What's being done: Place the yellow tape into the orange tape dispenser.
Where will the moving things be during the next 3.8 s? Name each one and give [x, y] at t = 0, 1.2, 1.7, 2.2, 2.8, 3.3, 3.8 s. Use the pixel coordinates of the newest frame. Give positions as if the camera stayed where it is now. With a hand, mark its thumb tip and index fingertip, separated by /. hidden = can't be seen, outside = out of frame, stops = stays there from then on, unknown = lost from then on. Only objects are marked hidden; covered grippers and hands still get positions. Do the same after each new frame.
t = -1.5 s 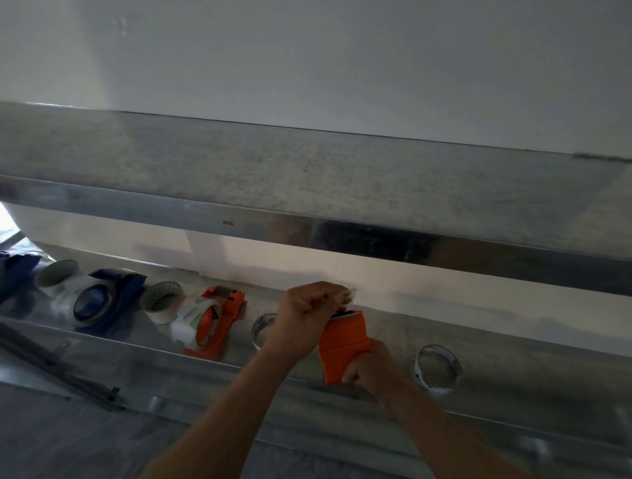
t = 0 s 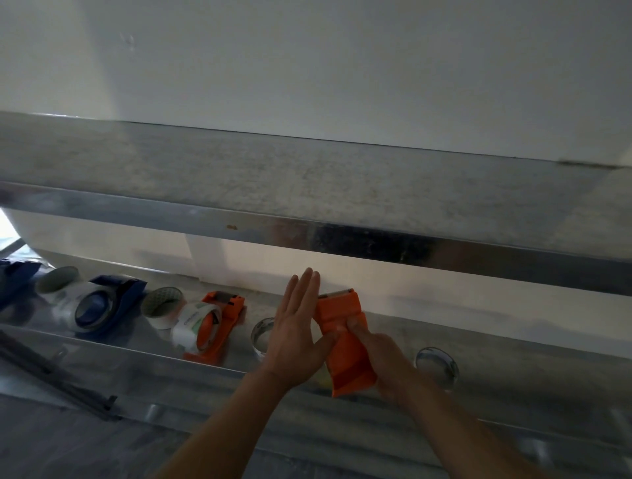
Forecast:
orange tape dispenser: [346, 342] [350, 325] [354, 324] [349, 344] [346, 348] stops
left hand: [343, 328]/[314, 271] [326, 327]/[331, 320] [343, 319]/[336, 315] [325, 347]/[325, 313] [336, 342]/[328, 318] [346, 335]/[338, 319] [342, 328]/[330, 314]
right hand: [349, 317]/[337, 330] [360, 308]/[355, 333] [339, 318]/[363, 301] [346, 354]/[346, 335] [350, 349]/[355, 359] [352, 347]/[352, 357] [370, 354]/[375, 342]

